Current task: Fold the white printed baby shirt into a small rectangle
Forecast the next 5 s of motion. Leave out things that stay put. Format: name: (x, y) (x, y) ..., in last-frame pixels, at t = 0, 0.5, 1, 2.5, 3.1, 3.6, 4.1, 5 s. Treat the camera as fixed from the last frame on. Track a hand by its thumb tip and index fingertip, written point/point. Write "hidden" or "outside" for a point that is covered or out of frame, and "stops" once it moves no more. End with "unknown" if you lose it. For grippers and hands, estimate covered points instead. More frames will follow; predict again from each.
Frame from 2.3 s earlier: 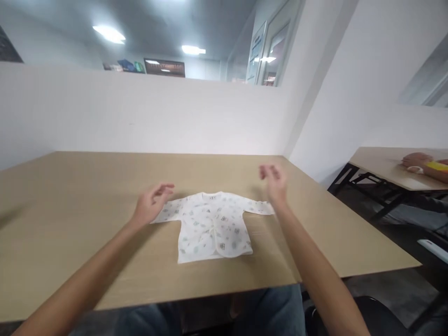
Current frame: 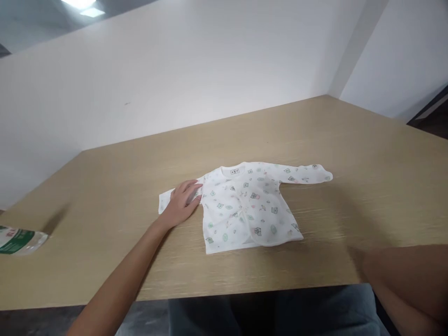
white printed baby shirt: (245, 205) (245, 205) (245, 205) hidden hidden (258, 267) (237, 216) (236, 201)
left hand: (199, 196)/(202, 187) (201, 196)/(203, 183) (185, 186)/(185, 179) unknown

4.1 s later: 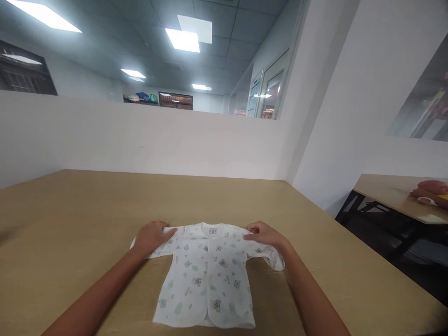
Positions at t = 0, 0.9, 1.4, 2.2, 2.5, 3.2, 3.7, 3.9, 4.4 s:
white printed baby shirt: (209, 272) (210, 255) (212, 221) (212, 245) stops
left hand: (175, 227)/(168, 227) (174, 227)/(164, 226) (172, 197)/(169, 199) (175, 227)/(172, 234) (178, 235)/(182, 224) (175, 233)/(177, 223) (174, 233)/(175, 223) (173, 231)/(174, 223) (172, 230)/(172, 221)
right hand: (245, 236)/(258, 234) (254, 224)/(255, 225) (256, 199)/(259, 204) (265, 215)/(278, 224) (247, 227)/(250, 231) (250, 222)/(250, 225) (249, 223)/(249, 226) (250, 224)/(251, 226) (253, 223)/(253, 227)

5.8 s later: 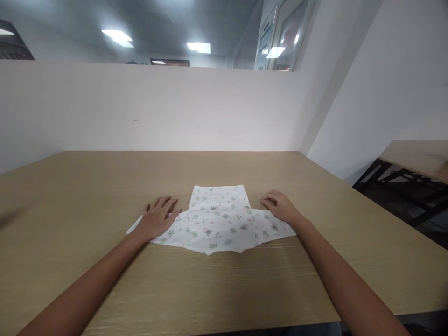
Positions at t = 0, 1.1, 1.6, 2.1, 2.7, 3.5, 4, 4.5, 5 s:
left hand: (177, 208)/(177, 199) (157, 221)/(148, 219) unknown
right hand: (263, 199)/(264, 203) (284, 215)/(288, 215) (288, 210)/(285, 205) (295, 215)/(304, 214) (280, 197)/(293, 203) (232, 223)/(228, 216) (230, 234)/(226, 227) (229, 237)/(234, 232) (230, 237)/(234, 236)

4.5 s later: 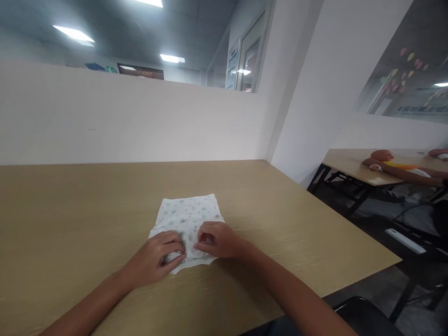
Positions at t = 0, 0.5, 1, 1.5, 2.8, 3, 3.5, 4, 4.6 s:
left hand: (181, 254)/(184, 255) (178, 254)/(186, 254) (178, 251)/(189, 231) (178, 253)/(186, 226) (154, 221)/(153, 209) (142, 218)/(142, 210) (140, 219)/(135, 211) stops
right hand: (196, 248)/(202, 242) (197, 249)/(202, 247) (197, 248)/(202, 247) (199, 247)/(202, 247) (226, 210)/(224, 208) (232, 211)/(233, 202) stops

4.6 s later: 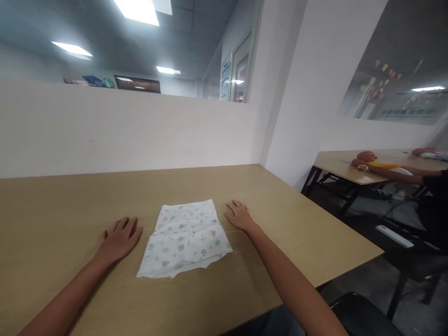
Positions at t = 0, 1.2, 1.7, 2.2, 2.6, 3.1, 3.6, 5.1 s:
white printed baby shirt: (186, 237) (186, 237) (186, 237) (186, 237) (187, 237) (184, 236) (184, 249) (182, 223)
right hand: (225, 212)/(227, 205) (225, 213)/(227, 205) (226, 213)/(227, 205) (225, 211)/(225, 205) (210, 204)/(212, 203) (216, 206)/(210, 204) (209, 216)/(205, 211) (218, 227)/(218, 217)

